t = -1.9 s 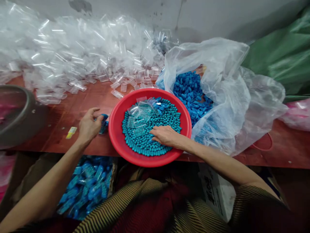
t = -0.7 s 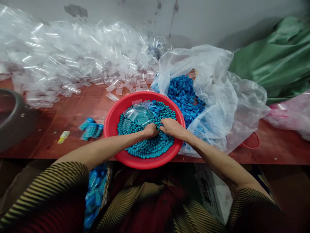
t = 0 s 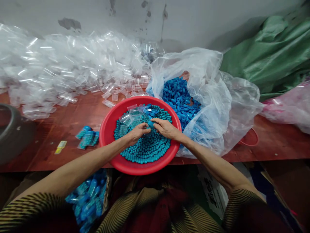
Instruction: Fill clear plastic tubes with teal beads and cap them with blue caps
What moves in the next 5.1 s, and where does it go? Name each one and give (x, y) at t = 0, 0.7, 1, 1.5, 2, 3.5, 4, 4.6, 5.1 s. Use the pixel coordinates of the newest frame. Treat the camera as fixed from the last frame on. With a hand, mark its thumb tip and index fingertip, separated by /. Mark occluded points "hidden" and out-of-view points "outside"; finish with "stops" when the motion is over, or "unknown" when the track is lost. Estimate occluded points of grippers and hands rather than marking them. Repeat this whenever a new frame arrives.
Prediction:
clear plastic tube: (148, 128) (146, 132) (145, 133) (145, 130) (145, 132) (145, 134) (142, 132) (142, 133) (143, 134)
blue cap: (151, 124) (149, 127) (148, 127) (149, 123) (148, 126) (149, 129) (146, 127) (145, 129) (145, 131)
left hand: (153, 130)/(150, 129) (150, 130)/(148, 125) (150, 130)/(148, 125) (149, 129)/(148, 124) (149, 129)/(148, 123) (152, 135)/(148, 123) (150, 133)/(147, 123) (149, 135)/(145, 124) (150, 135)/(147, 127)
right hand: (154, 124)/(148, 121) (152, 127)/(148, 128) (152, 126)/(149, 127) (152, 124)/(149, 125) (151, 127)/(148, 128) (152, 132)/(147, 131) (154, 131)/(147, 127) (147, 132)/(144, 128) (141, 148)/(142, 125)

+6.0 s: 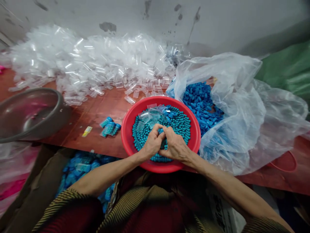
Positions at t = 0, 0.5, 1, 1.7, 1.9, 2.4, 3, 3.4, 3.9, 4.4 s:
clear plastic tube: (160, 133) (115, 122) (100, 127) stops
blue cap: (161, 131) (116, 118) (109, 120) stops
clear plastic tube: hidden hidden hidden (162, 133) (163, 134) (166, 137) (172, 129) (166, 129) (159, 132) (159, 130)
blue cap: hidden hidden hidden hidden hidden hidden hidden (174, 121) (167, 131) (164, 132)
left hand: (167, 132)/(165, 131) (119, 120)/(118, 116) (101, 113)/(101, 109) (162, 135)/(162, 132) (160, 137)/(163, 133) (166, 142)/(167, 138) (180, 129)/(179, 129) (170, 131)/(169, 128) (162, 130)/(163, 129) (162, 129)/(163, 125)
right hand: (158, 147)/(159, 128) (165, 140)/(163, 129) (157, 134)/(155, 133) (177, 129)/(172, 126) (176, 131)/(171, 127) (180, 126)/(175, 122) (172, 114)/(171, 112) (181, 123)/(178, 124) (168, 133)/(172, 131) (163, 137)/(163, 135)

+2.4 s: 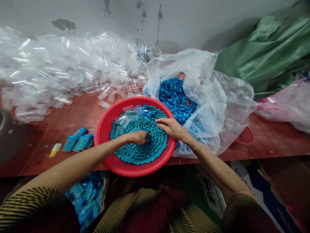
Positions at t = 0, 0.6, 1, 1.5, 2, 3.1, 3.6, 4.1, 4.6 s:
clear plastic tube: (148, 138) (153, 129) (145, 131) (139, 135) (137, 133) (137, 135) stops
blue cap: hidden hidden (153, 120) (147, 132) (145, 134) (141, 130) (138, 133) stops
left hand: (148, 144)/(150, 138) (161, 127)/(160, 128) (149, 132)/(149, 128) (141, 133)/(142, 131) (138, 133)/(140, 127) (141, 138)/(140, 131) (140, 136)/(141, 128) stops
right hand: (157, 125)/(153, 122) (150, 114)/(149, 113) (159, 122)/(157, 123) (149, 134)/(153, 131) (144, 138)/(144, 137) (144, 135)/(140, 129) (141, 135)/(137, 136) (144, 134)/(141, 133) (141, 133)/(140, 136)

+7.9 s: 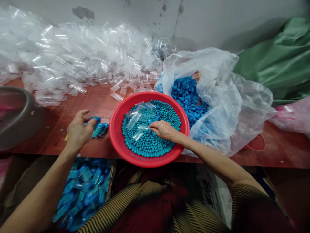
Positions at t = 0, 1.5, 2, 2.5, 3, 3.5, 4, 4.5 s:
clear plastic tube: (144, 128) (154, 124) (148, 126) (144, 129) (145, 128) stops
blue cap: hidden hidden hidden hidden (153, 129) (155, 125) (153, 118) (151, 124)
right hand: (150, 129)/(150, 131) (169, 117)/(164, 114) (164, 122)/(161, 119) (158, 124)/(159, 120) (157, 129)/(157, 132) (161, 124)/(157, 124) (151, 123)/(150, 119) (154, 126)/(149, 123)

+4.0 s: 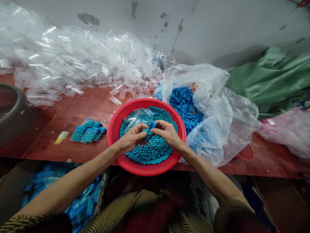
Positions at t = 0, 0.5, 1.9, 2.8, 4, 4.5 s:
clear plastic tube: (147, 132) (146, 134) (144, 132) (137, 128) (104, 123) (104, 123)
blue cap: (153, 125) (150, 131) (146, 129) (140, 124) (107, 119) (107, 119)
clear plastic tube: hidden hidden hidden hidden (148, 139) (159, 131)
left hand: (149, 133)/(148, 129) (152, 137)/(149, 130) (151, 134)/(149, 125) (140, 128)/(140, 122) (148, 143)/(145, 142) (164, 132)/(163, 131)
right hand: (151, 130)/(150, 126) (153, 133)/(148, 129) (147, 133)/(144, 125) (144, 142)/(145, 120) (159, 132)/(159, 133) (170, 126)/(167, 124)

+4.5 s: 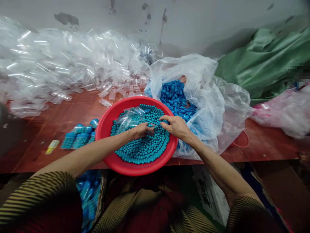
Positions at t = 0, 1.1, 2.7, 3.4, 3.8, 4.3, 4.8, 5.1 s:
clear plastic tube: (151, 129) (143, 134) (158, 127) (149, 130) (147, 132) (144, 133) stops
blue cap: hidden hidden (162, 119) (152, 126) (149, 128) (147, 131) (145, 128) (144, 129)
left hand: (156, 129)/(155, 129) (144, 137)/(147, 130) (161, 131)/(158, 129) (155, 132)/(151, 131) (153, 131)/(151, 124) (151, 133)/(148, 127) (148, 134)/(148, 124) (149, 132)/(147, 128)
right hand: (160, 123)/(158, 121) (155, 128)/(153, 121) (160, 120)/(158, 117) (155, 126)/(150, 123) (153, 129)/(146, 129) (154, 129)/(152, 122) (139, 146)/(143, 123) (138, 145)/(142, 126)

